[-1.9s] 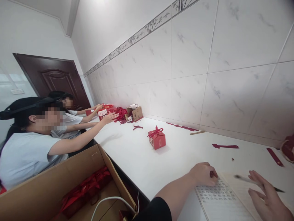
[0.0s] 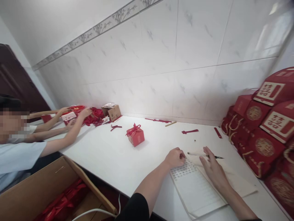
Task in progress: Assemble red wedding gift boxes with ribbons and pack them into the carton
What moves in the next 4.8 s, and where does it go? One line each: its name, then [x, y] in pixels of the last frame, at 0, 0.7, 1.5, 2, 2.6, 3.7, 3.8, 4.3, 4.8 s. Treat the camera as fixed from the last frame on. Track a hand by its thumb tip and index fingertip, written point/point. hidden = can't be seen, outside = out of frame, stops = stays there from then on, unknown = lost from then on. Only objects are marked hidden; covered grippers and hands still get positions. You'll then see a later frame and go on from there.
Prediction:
small red gift box with ribbon: [136, 136] [136, 136] [136, 136] [136, 136] [136, 137] [153, 167] [153, 168] [159, 173] [161, 172]
black pen: [205, 155] [204, 156] [210, 151] [197, 158] [202, 154] [166, 197] [208, 185] [208, 171] [220, 172]
left hand: [182, 159]/[185, 159] [182, 156]/[185, 158] [181, 156]/[185, 158] [185, 164]/[185, 160] [134, 137]/[126, 130] [151, 176]/[143, 154] [152, 178]/[143, 154] [144, 167]/[143, 157] [151, 175]/[149, 156]
right hand: [200, 156]/[201, 148] [200, 155]/[198, 149] [209, 155]/[204, 150] [202, 161]/[199, 159] [205, 158]/[203, 158] [181, 192]/[179, 182] [200, 191]/[197, 182] [208, 182]/[212, 174] [214, 208]/[209, 212]

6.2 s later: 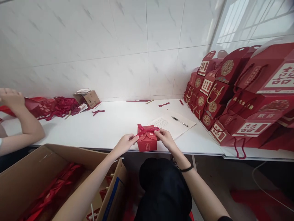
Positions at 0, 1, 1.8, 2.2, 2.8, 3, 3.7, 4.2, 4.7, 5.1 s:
left hand: [139, 136]/[137, 141] [121, 91]/[126, 98] [144, 130]/[142, 132] [145, 131]/[145, 134] [143, 131]/[144, 133] [142, 131]/[142, 133] [144, 133]/[143, 133] [141, 131]/[142, 132] [142, 132]/[142, 133] [138, 128]/[139, 128]
right hand: [153, 131]/[156, 136] [143, 88]/[143, 97] [149, 128]/[146, 131] [150, 131]/[149, 132] [149, 131]/[149, 132] [150, 131]/[149, 132] [147, 132]/[149, 134] [146, 132]/[148, 134] [146, 131]/[146, 132] [144, 131]/[147, 132]

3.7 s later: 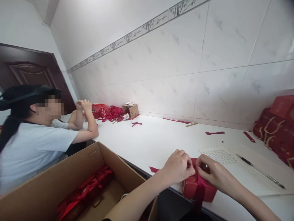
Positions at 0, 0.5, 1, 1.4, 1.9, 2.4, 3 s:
small red gift box with ribbon: [199, 184] [198, 183] [197, 183] [198, 181] [190, 176] stops
left hand: [191, 166]/[191, 166] [188, 163]/[189, 164] [190, 164]/[189, 166] [184, 156]/[186, 158] [164, 140]/[168, 141] [157, 138]/[160, 141] [167, 150]/[168, 151]
right hand: [199, 168]/[202, 172] [197, 167]/[199, 171] [198, 166]/[197, 168] [194, 164]/[199, 169] [196, 162]/[201, 168] [193, 156]/[198, 162] [244, 151]/[245, 159]

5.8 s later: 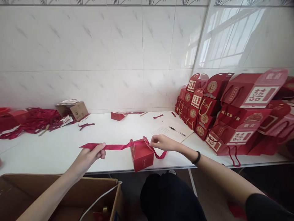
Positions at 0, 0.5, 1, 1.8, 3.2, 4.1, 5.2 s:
small red gift box with ribbon: [142, 155] [143, 155] [142, 155] [142, 157] [143, 151] [138, 153] [140, 149]
left hand: [108, 143]/[99, 156] [108, 139]/[100, 151] [103, 130]/[97, 140] [105, 135]/[97, 145] [126, 113]/[127, 116] [141, 115]/[141, 115] [137, 111]/[136, 115]
right hand: [150, 145]/[152, 146] [155, 141]/[159, 148] [163, 147]/[167, 149] [173, 129]/[174, 129] [175, 114]/[173, 116] [142, 107]/[145, 112] [141, 125]/[140, 130]

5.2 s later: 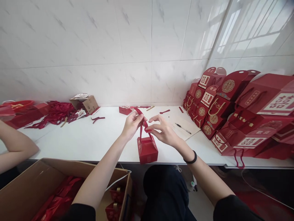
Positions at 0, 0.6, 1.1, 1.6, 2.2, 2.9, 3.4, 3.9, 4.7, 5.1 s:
left hand: [145, 114]/[143, 117] [152, 120]/[147, 122] [146, 122]/[145, 122] [131, 133]/[128, 135] [124, 147]/[120, 151] [123, 155]/[120, 155] [140, 150]/[138, 151] [138, 146]/[133, 150] stops
right hand: [149, 129]/[148, 132] [146, 128]/[148, 126] [147, 123]/[145, 123] [163, 124]/[169, 125] [177, 133]/[182, 136] [178, 141]/[185, 138] [153, 142]/[155, 143] [157, 142]/[160, 145] stops

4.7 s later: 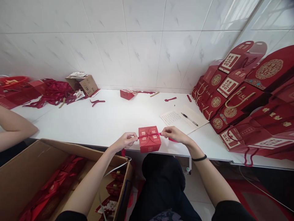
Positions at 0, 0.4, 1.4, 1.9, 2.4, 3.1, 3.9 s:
small red gift box with ribbon: [149, 139] [149, 139] [162, 141] [162, 141] [169, 143] [196, 145] [199, 143]
left hand: [139, 137]/[135, 141] [138, 137]/[133, 140] [153, 137]/[148, 142] [152, 138]/[148, 143] [160, 140]/[157, 145] [188, 138]/[179, 142] [194, 137]/[184, 142]
right hand: [160, 133]/[163, 137] [160, 134]/[163, 137] [174, 138]/[175, 142] [172, 139]/[174, 143] [181, 141]/[180, 145] [211, 144]/[209, 150] [213, 144]/[211, 150]

